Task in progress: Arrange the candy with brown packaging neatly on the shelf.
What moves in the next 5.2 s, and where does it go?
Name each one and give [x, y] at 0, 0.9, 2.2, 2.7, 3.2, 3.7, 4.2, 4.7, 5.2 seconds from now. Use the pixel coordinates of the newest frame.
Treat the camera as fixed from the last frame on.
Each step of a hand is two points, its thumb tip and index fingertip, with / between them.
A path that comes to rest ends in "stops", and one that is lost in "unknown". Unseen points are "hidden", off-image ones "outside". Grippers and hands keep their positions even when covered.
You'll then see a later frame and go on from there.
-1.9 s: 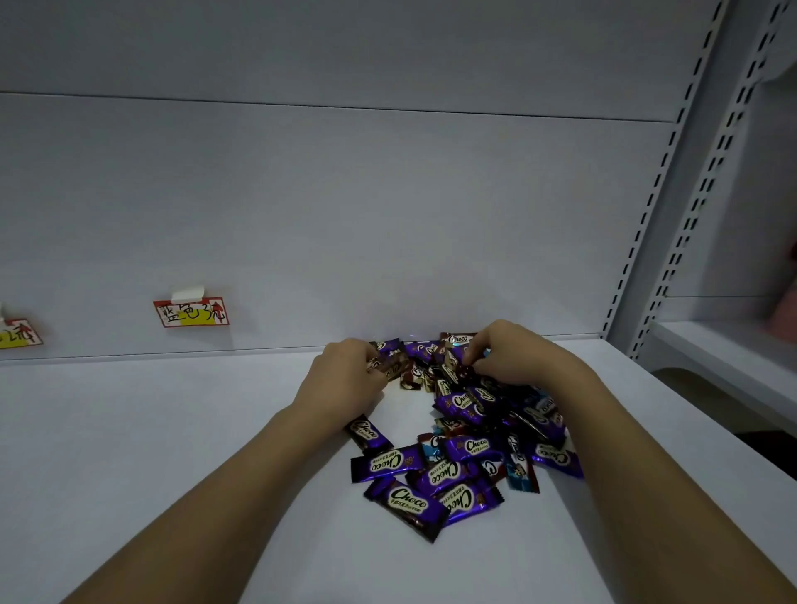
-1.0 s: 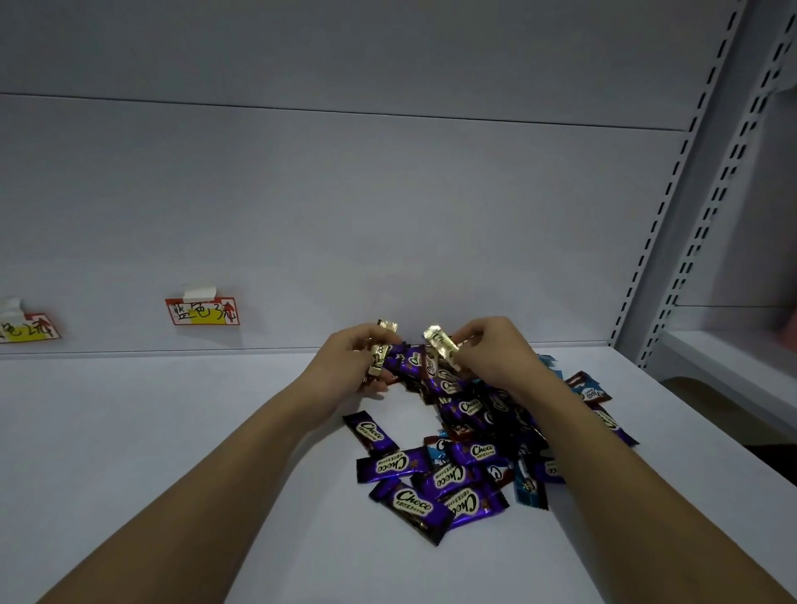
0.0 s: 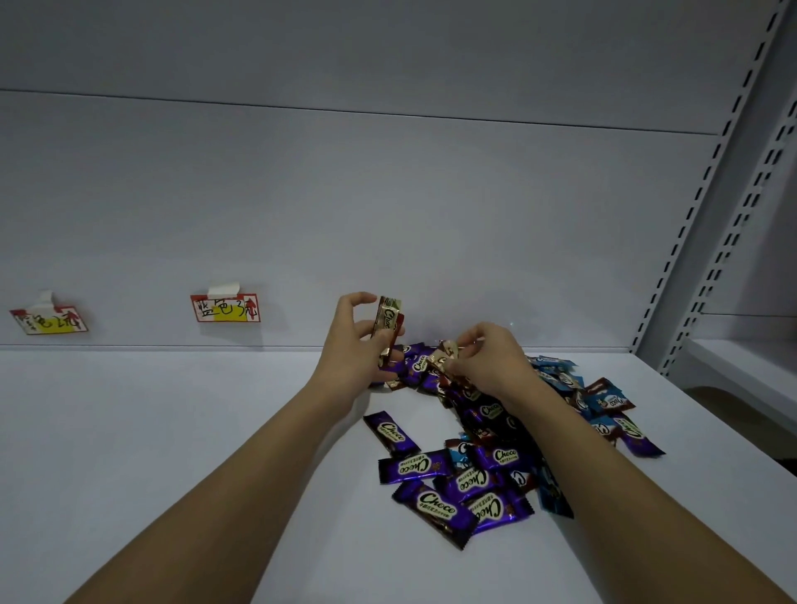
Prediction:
brown and gold candy bars: [387, 323] [193, 333] outside hidden hidden hidden hidden hidden hidden
brown and gold candy bars: [446, 356] [265, 340] outside hidden hidden hidden hidden hidden hidden
left hand: [390, 327]/[379, 298] [183, 344]/[187, 335] outside outside [363, 406]/[363, 378] [522, 433]/[507, 369] [391, 370]/[431, 364] [384, 385]/[424, 385] [376, 372]/[388, 364]
right hand: [446, 366]/[455, 349] [275, 351]/[265, 335] outside outside [419, 344]/[416, 345] [512, 372]/[530, 372] [477, 363]/[468, 355] [485, 368]/[476, 363] [438, 374]/[416, 365]

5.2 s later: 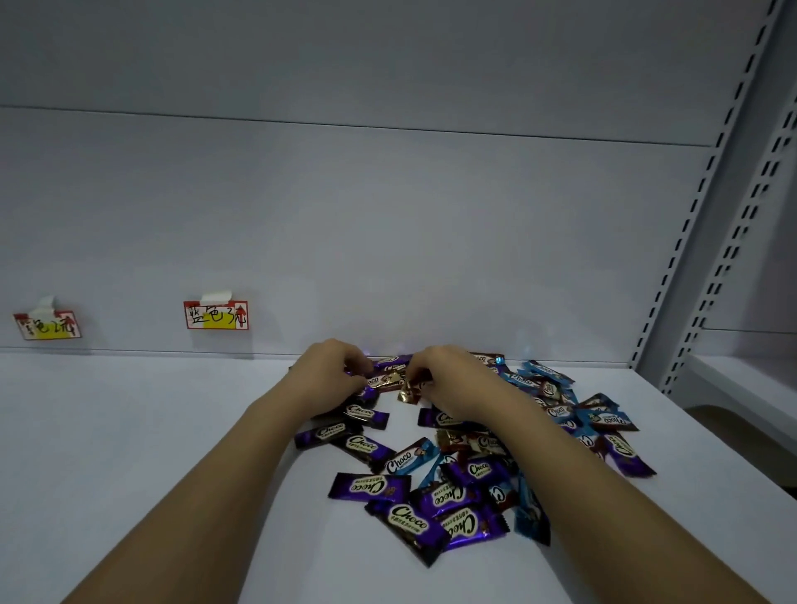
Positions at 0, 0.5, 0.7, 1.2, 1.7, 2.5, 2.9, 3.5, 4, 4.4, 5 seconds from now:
brown and gold candy bars: [384, 380] [381, 382] [381, 380] [356, 327] [383, 362] [405, 387] [371, 330] outside hidden outside outside
brown and gold candy bars: hidden [428, 365] [452, 337] [415, 391] [424, 358] [438, 346] [446, 328] [227, 366] outside outside outside
left hand: [361, 381]/[374, 373] [379, 380]/[378, 365] [384, 374]/[376, 365] [359, 325]/[363, 316] [382, 363]/[380, 357] [399, 377]/[402, 374] [352, 329]/[368, 325] [80, 411]/[96, 378] outside outside outside
right hand: [424, 385]/[403, 375] [418, 349]/[415, 349] [450, 319]/[442, 318] [417, 385]/[398, 379] [427, 352]/[419, 350] [443, 340]/[432, 335] [453, 319]/[440, 323] [239, 382]/[224, 364] outside outside outside

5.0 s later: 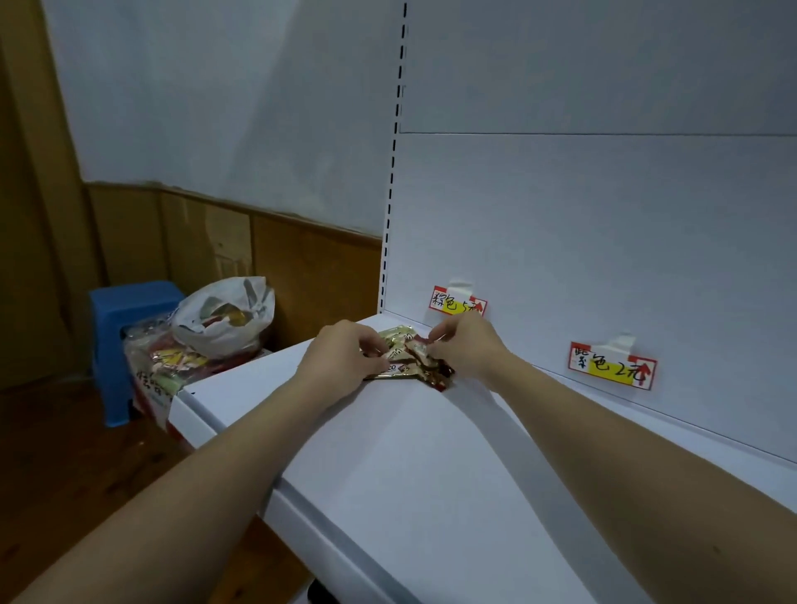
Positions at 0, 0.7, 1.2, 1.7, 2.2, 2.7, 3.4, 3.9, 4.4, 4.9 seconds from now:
left hand: [388, 360]/[389, 349] [731, 389]/[657, 364] outside unknown
right hand: [428, 344]/[427, 342] [739, 414]/[689, 391] unknown

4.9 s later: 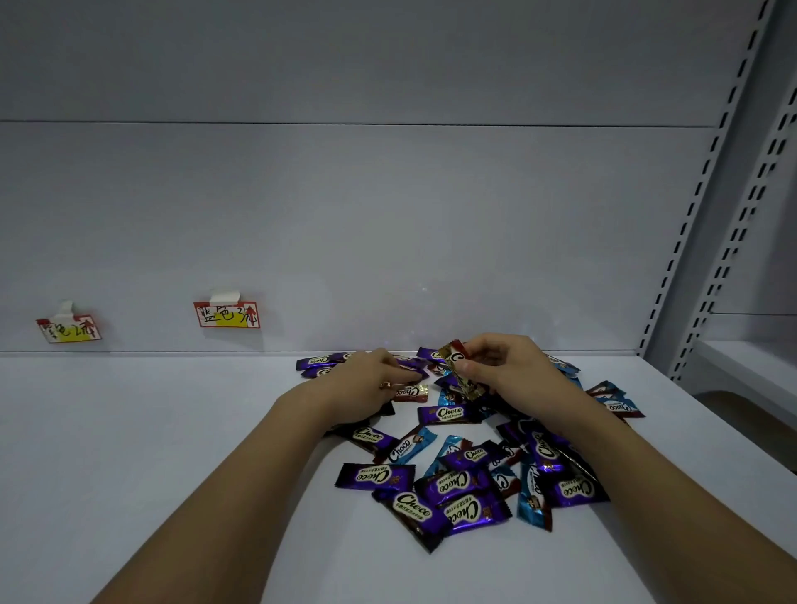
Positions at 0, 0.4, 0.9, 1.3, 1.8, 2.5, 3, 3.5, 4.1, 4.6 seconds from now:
brown and gold candy bars: [398, 384] [400, 384] [405, 397] [395, 327] [178, 365] outside outside hidden hidden hidden
brown and gold candy bars: [460, 367] [460, 370] [455, 372] [461, 350] [286, 358] outside outside hidden hidden hidden
left hand: [399, 384]/[421, 370] [401, 392]/[416, 373] [402, 395]/[391, 383] [385, 333]/[396, 324] [175, 371]/[175, 365] outside outside outside [190, 377]/[197, 365] [416, 360]/[413, 343]
right hand: [456, 360]/[453, 360] [454, 362]/[453, 361] [451, 365]/[450, 365] [460, 337]/[449, 340] [299, 362]/[279, 356] outside outside outside [184, 387]/[205, 367] [499, 327]/[486, 324]

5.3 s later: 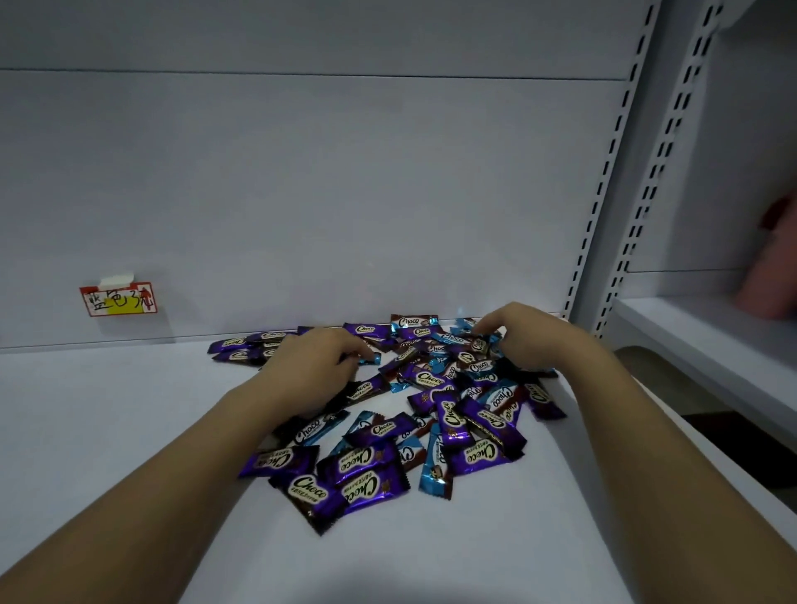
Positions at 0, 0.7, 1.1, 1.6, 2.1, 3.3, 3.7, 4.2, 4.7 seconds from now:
brown and gold candy bar: hidden [438, 329] [431, 318] [428, 329] [490, 294] [54, 373] outside outside hidden
left hand: [357, 350]/[378, 350] [386, 367]/[407, 349] [360, 342]/[374, 316] [368, 347]/[391, 329] [377, 344]/[372, 335] outside outside outside outside
right hand: [506, 344]/[471, 330] [437, 336]/[445, 329] [430, 314]/[428, 318] [429, 321]/[426, 330] [496, 292]/[489, 283] [51, 366]/[59, 351] outside outside outside

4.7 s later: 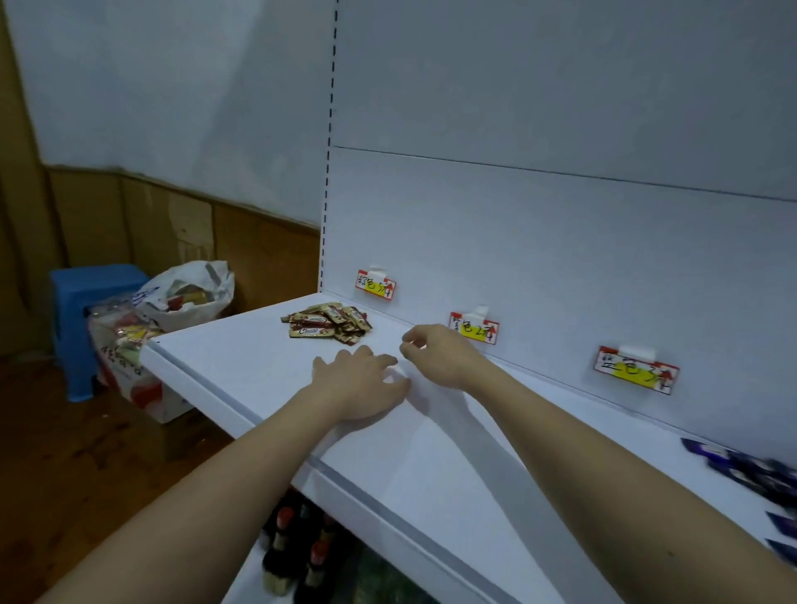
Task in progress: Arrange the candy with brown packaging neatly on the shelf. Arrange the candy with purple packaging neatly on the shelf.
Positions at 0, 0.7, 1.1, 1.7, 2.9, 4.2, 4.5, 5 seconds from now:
purple Choco candy bars: hidden hidden outside outside outside [452, 347] [437, 346] [456, 351]
purple Choco candy bars: hidden hidden outside outside outside [533, 376] [485, 360] [486, 362]
left hand: [410, 376]/[396, 362] outside outside [794, 451]/outside outside [449, 349]/[452, 339] [434, 348]/[438, 335] [469, 336]/[470, 325]
right hand: [404, 342]/[402, 338] outside outside outside outside [537, 378]/[532, 365] [491, 359]/[486, 351] [519, 348]/[514, 343]

